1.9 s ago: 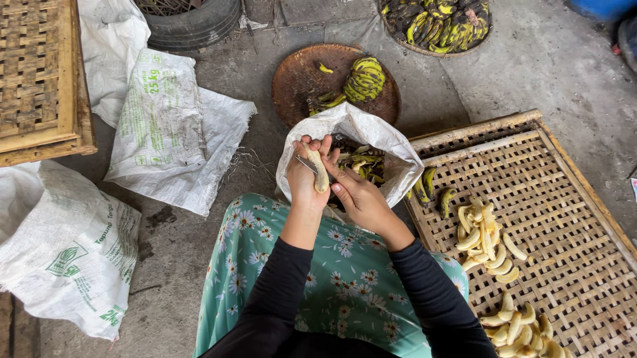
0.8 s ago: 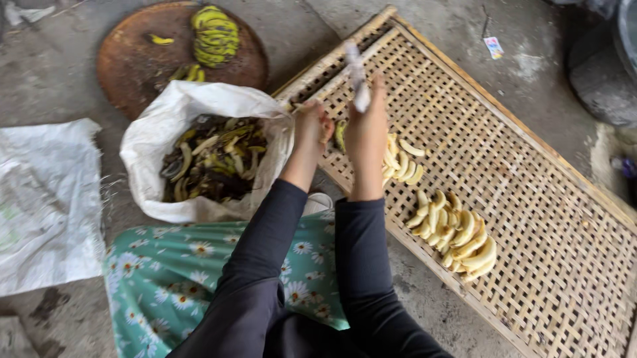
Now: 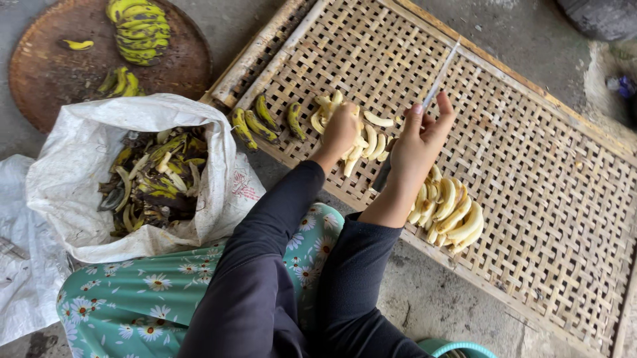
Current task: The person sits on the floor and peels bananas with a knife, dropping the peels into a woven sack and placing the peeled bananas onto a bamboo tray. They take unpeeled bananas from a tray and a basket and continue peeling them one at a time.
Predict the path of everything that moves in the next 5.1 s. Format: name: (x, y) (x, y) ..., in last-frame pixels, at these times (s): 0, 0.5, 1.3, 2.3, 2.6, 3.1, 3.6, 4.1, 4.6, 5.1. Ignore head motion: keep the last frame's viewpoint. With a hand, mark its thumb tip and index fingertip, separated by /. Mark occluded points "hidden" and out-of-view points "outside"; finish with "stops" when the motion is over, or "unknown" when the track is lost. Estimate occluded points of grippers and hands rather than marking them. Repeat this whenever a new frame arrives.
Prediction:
kitchen knife: (424, 105) (419, 103) (218, 99) (137, 146) (142, 99) (166, 168) (69, 206) (173, 177) (116, 163) (126, 171)
small banana: (295, 120) (292, 124) (184, 119) (113, 225) (140, 221) (75, 209) (46, 226) outside (67, 201) (106, 198)
left hand: (353, 114)/(354, 102) (302, 122)/(294, 124) (216, 104)/(227, 103) (157, 222)/(169, 197) (166, 222)/(178, 196) (125, 189)/(101, 175) (100, 191)/(75, 181) (42, 204)/(23, 194) (110, 183)/(114, 176) (116, 176)/(120, 164)
right hand: (418, 105)/(439, 94) (413, 107)/(434, 94) (233, 123)/(236, 74) (129, 161)/(137, 136) (139, 115)/(153, 95) (136, 153)/(137, 129) (87, 218)/(53, 191) (141, 162)/(140, 136) (117, 176)/(128, 168) (106, 180)/(121, 174)

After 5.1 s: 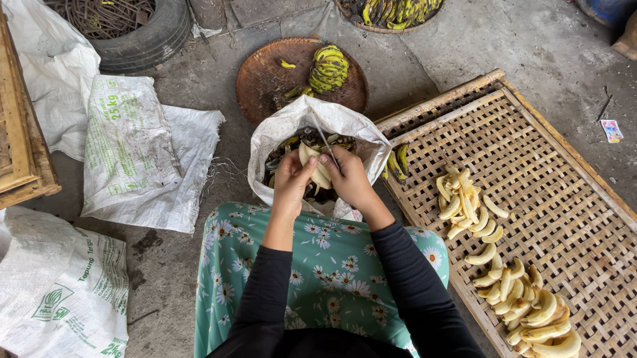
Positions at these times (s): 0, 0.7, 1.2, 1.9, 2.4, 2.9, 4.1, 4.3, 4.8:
kitchen knife: (331, 156) (363, 140) (289, 183) (291, 178) (301, 168) (347, 159) (576, 217) (577, 211) (517, 153)
small banana: (314, 166) (293, 169) (266, 154) (271, 156) (294, 164) (326, 157) hidden hidden hidden
small banana: (403, 157) (403, 157) (403, 157) (403, 157) (403, 157) (403, 157) (403, 157) (403, 157) (455, 141)
left hand: (308, 158)/(309, 151) (276, 150)/(290, 141) (236, 141)/(250, 128) (241, 141)/(256, 135) (269, 144)/(283, 141) (321, 128)/(330, 121) (428, 165)/(419, 143) (412, 160)/(404, 144) (451, 126)/(451, 143)
right hand: (321, 156)/(324, 157) (348, 139)/(344, 142) (300, 192)/(289, 166) (301, 187)/(288, 162) (308, 176)/(297, 155) (342, 162)/(340, 130) (571, 215)/(601, 218) (570, 210)/(599, 212) (510, 163)/(549, 148)

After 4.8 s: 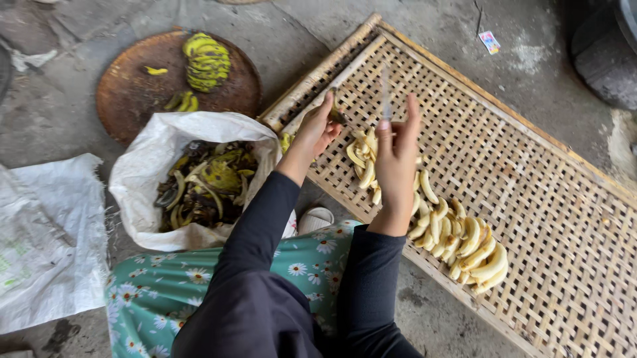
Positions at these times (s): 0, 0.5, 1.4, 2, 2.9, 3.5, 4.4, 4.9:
kitchen knife: (386, 109) (197, 184) (173, 188) (228, 176) (229, 143) (193, 169) (168, 189) (149, 232)
small banana: (331, 111) (213, 166) (181, 197) (179, 207) (140, 194) (168, 194) (139, 200) (127, 199)
left hand: (329, 94)/(338, 110) (188, 158)/(215, 156) (179, 185)/(190, 182) (184, 195)/(189, 181) (130, 196)/(135, 181) (197, 187)/(177, 173) (109, 189)/(114, 167) (100, 188)/(113, 173)
right hand: (383, 121)/(412, 95) (201, 196)/(192, 160) (181, 197)/(192, 186) (192, 162)/(196, 137) (206, 150)/(208, 139) (193, 178)/(200, 174) (185, 201)/(173, 174) (167, 239)/(138, 211)

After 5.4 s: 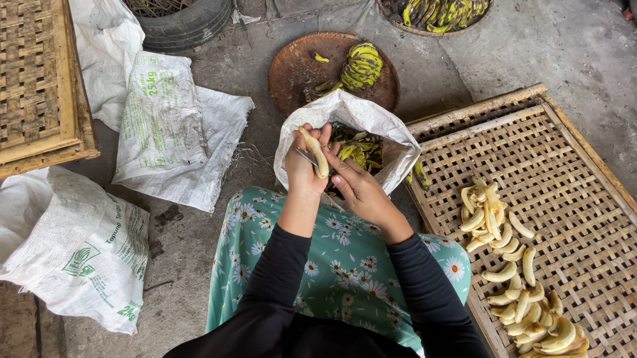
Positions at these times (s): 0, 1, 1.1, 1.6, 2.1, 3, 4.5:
kitchen knife: (322, 168) (510, 171) (545, 191) (580, 216) (568, 197) (349, 144) (377, 133)
small banana: (316, 151) (439, 180) (486, 196) hidden hidden hidden hidden
small banana: (421, 175) (421, 175) (421, 175) (421, 175) (465, 158) (335, 141) (348, 151)
left hand: (294, 135)/(308, 132) (454, 171)/(450, 165) (491, 210)/(490, 202) (460, 200)/(457, 198) (468, 158)/(465, 152) (331, 151)/(335, 134) (339, 145)/(338, 132)
right hand: (332, 179)/(325, 151) (494, 177)/(544, 159) (530, 189)/(585, 184) (568, 214)/(612, 217) (569, 194)/(591, 189) (349, 157)/(355, 132) (357, 131)/(354, 135)

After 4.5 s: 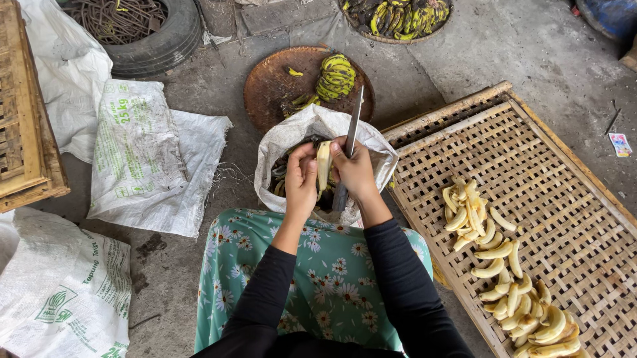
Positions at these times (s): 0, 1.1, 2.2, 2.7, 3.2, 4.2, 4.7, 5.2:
kitchen knife: (350, 144) (319, 153) (321, 159) (289, 180) (290, 177) (413, 140) (536, 200) (512, 199)
small banana: (323, 165) (304, 161) (308, 163) (276, 149) (281, 152) (362, 167) (480, 208) hidden
left hand: (315, 160)/(312, 147) (312, 162)/(307, 149) (282, 147)/(292, 146) (244, 129)/(261, 115) (252, 132)/(267, 125) (364, 139)/(365, 141) (483, 208)/(474, 196) (388, 161)/(386, 162)
right hand: (331, 144)/(329, 148) (332, 165)/(326, 147) (306, 171)/(311, 148) (298, 190)/(290, 158) (300, 185)/(291, 157) (405, 153)/(435, 126) (538, 198)/(557, 199) (550, 204)/(528, 176)

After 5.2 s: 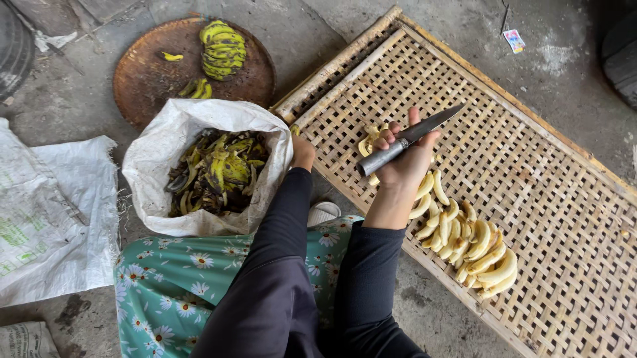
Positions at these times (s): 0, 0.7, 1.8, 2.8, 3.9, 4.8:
kitchen knife: (408, 137) (249, 141) (235, 97) (255, 113) (217, 131) (159, 203)
small banana: (296, 134) (245, 143) (214, 187) (151, 171) (184, 178) (159, 168)
left hand: (292, 131)/(292, 132) (236, 114)/(253, 114) (206, 183)/(223, 175) (146, 172)/(144, 156) (148, 173)/(161, 154) (130, 157)/(141, 146)
right hand: (441, 132)/(415, 110) (256, 151)/(255, 105) (235, 107)/(239, 104) (233, 117)/(229, 116) (208, 143)/(212, 120) (181, 207)/(155, 181)

